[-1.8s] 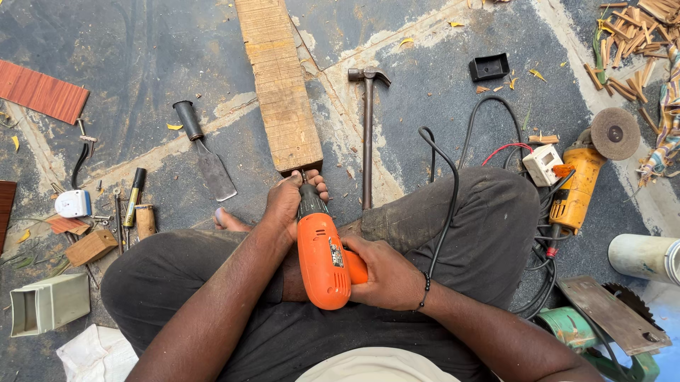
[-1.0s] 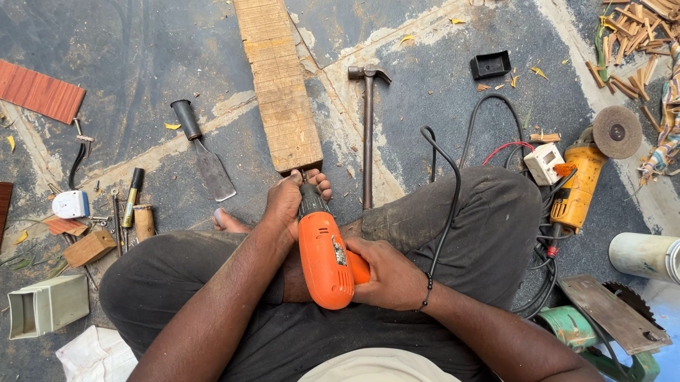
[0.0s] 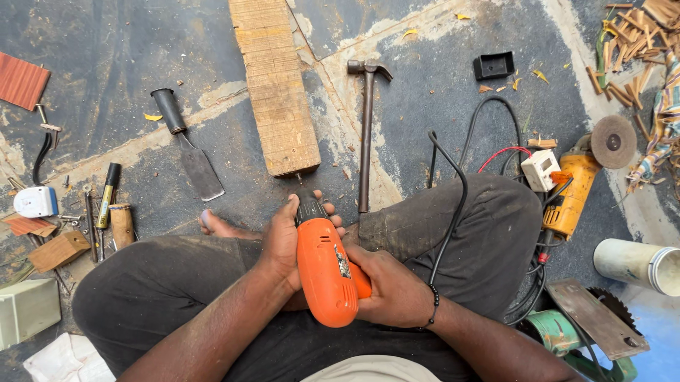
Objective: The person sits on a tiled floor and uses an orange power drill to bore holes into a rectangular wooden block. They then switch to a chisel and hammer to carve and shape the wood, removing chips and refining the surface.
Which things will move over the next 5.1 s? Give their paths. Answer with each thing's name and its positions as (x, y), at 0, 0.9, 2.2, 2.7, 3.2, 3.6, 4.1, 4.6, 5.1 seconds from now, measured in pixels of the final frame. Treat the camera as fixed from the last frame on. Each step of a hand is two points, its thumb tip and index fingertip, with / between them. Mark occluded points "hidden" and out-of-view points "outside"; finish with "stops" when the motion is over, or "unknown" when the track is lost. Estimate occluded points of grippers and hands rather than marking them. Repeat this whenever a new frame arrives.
orange power drill: (326, 264) (328, 264) (325, 259) (320, 257) (320, 256) (320, 253) (323, 248) (308, 260) (316, 263)
long rectangular wooden block: (275, 83) (275, 83) (275, 83) (275, 83) (275, 83) (275, 83) (275, 83) (275, 68) (274, 75)
left hand: (292, 194)/(318, 195) (290, 196)/(318, 196) (286, 192)/(315, 191) (279, 192)/(309, 192) (281, 189)/(316, 196) (282, 189)/(318, 195) (311, 89)/(280, 36) (309, 83)/(288, 30) (307, 80)/(281, 27)
right hand: (331, 304)/(324, 260) (334, 303)/(328, 268) (332, 299)/(324, 254) (331, 302)/(319, 256) (328, 295)/(327, 242) (339, 283)/(334, 209) (340, 276)/(335, 202) (337, 284)/(312, 217) (340, 276)/(316, 213)

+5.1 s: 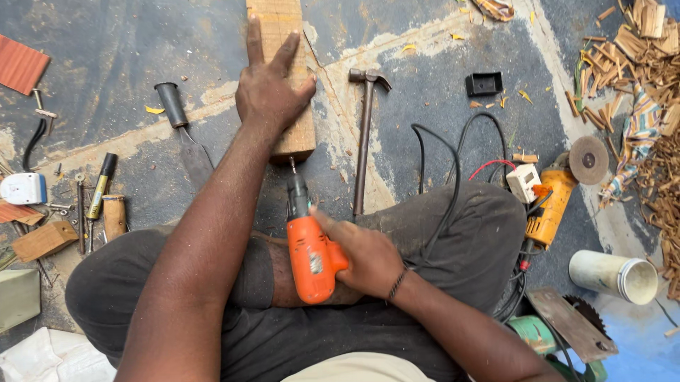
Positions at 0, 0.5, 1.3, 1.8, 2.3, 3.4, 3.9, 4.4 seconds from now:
orange power drill: (310, 250) (308, 249) (373, 194) (390, 190) (385, 196) (335, 250) (333, 248) (335, 245)
long rectangular wooden block: (282, 72) (281, 75) (269, 57) (286, 66) stops
left hand: (308, 83)/(288, 33) (306, 83)/(287, 34) (303, 79)/(274, 31) (276, 158)/(283, 164) (294, 156)/(305, 157) (301, 179)/(309, 170) (300, 177)/(307, 166) (305, 170)/(310, 164)
right hand: (331, 265)/(313, 202) (325, 263)/(313, 201) (372, 219)/(390, 175) (376, 223)/(384, 193) (374, 230)/(381, 197) (367, 269)/(340, 224) (364, 263)/(338, 221) (368, 262)/(346, 203)

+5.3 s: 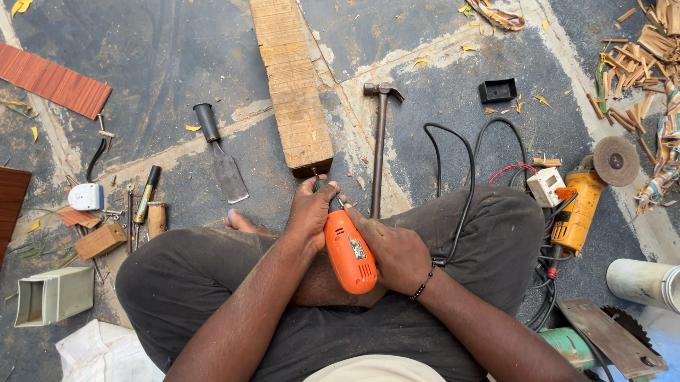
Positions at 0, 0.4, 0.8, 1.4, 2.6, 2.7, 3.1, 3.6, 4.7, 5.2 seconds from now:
orange power drill: (350, 246) (348, 246) (353, 240) (347, 247) (342, 248) (341, 247) (344, 250) (343, 246) (409, 193) (416, 194)
left hand: (335, 184)/(326, 175) (333, 183)/(324, 174) (334, 177)/(330, 175) (332, 179)/(325, 172) (309, 167)/(320, 165) (309, 167)/(319, 165) (310, 172)/(322, 170) (308, 162)/(321, 165) (353, 187)/(360, 192) (369, 193)/(371, 197)
right hand: (356, 259)/(351, 203) (356, 257)/(350, 201) (359, 255)/(356, 196) (359, 252)/(350, 201) (358, 259)/(348, 208) (359, 257)/(349, 208) (363, 261)/(348, 215) (360, 261)/(351, 214) (392, 219)/(391, 200) (400, 213)/(396, 196)

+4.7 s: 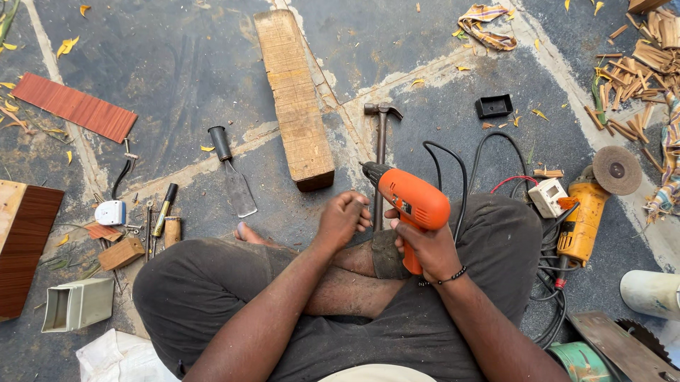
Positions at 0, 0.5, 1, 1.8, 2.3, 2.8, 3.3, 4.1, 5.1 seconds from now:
orange power drill: (411, 199) (418, 201) (418, 199) (414, 201) (421, 199) (427, 194) (419, 198) (419, 196) (418, 203)
small metal screw: hidden hidden hidden (373, 203) (371, 196) (359, 185) (356, 183) (362, 188) (331, 159)
left hand: (361, 198)/(367, 203) (376, 203)/(378, 207) (375, 200)/(377, 204) (376, 206)/(374, 202) (371, 200)/(370, 197) (364, 185)/(353, 184) (361, 185)/(348, 185) (362, 189)/(359, 185) (329, 165)/(330, 158)
right hand: (396, 224)/(394, 206) (403, 218)/(400, 204) (403, 216)/(397, 206) (401, 220)/(396, 210) (410, 213)/(403, 201) (425, 210)/(404, 191) (412, 206)/(399, 199) (412, 206)/(399, 201) (405, 226)/(396, 197)

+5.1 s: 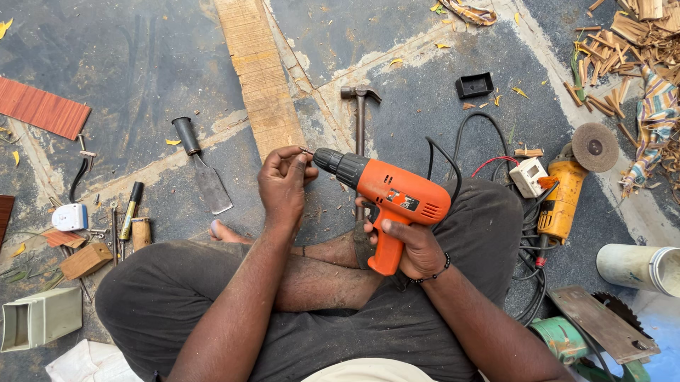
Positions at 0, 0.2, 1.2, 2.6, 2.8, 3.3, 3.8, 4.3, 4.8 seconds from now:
small metal screw: (302, 151) (301, 149) (301, 150) (293, 148) (303, 154) (315, 162) stops
left hand: (300, 157)/(301, 149) (297, 154)/(297, 144) (295, 153)/(298, 147) (290, 152)/(300, 143) (298, 157)/(312, 147) (313, 165)/(326, 159) (310, 161)/(320, 150) stops
right hand: (383, 222)/(373, 190) (382, 221)/(372, 189) (380, 217)/(370, 187) (385, 224)/(371, 197) (393, 218)/(380, 197) (394, 220)/(383, 198) (386, 223)/(377, 200) stops

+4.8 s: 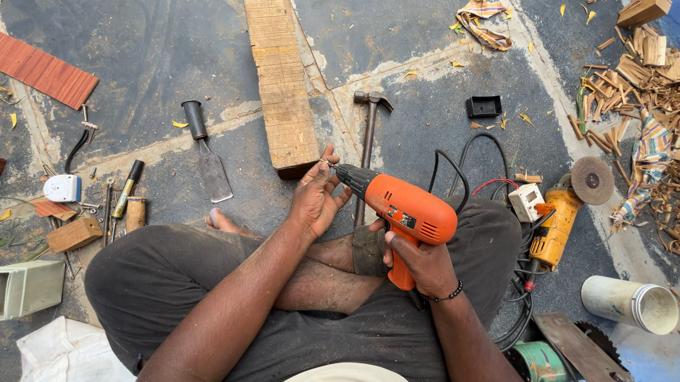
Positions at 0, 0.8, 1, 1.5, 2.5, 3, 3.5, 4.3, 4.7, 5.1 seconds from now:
orange power drill: (406, 210) (406, 208) (406, 207) (407, 201) (419, 183) (404, 177) (401, 168) (396, 166) (381, 164) (372, 179)
long rectangular wooden block: (283, 84) (283, 84) (283, 84) (283, 84) (277, 93) (280, 97) (279, 97) (285, 99) stops
small metal screw: (325, 162) (325, 161) (325, 161) (324, 159) (323, 170) (315, 166) (315, 164) (310, 165) (303, 162) (302, 163)
left hand: (324, 162)/(335, 153) (325, 161)/(336, 155) (324, 160)/(336, 157) (284, 163)/(301, 181) (304, 118)/(273, 75) (305, 117)/(273, 75) (304, 117)/(273, 76) (306, 114)/(277, 75) stops
right hand: (389, 234)/(384, 212) (390, 232)/(384, 211) (389, 231)/(383, 209) (393, 229)/(386, 204) (408, 213)/(410, 202) (396, 210)/(391, 190) (395, 201)/(391, 182) (393, 200)/(387, 178) (382, 194)/(364, 153) (385, 197)/(353, 154)

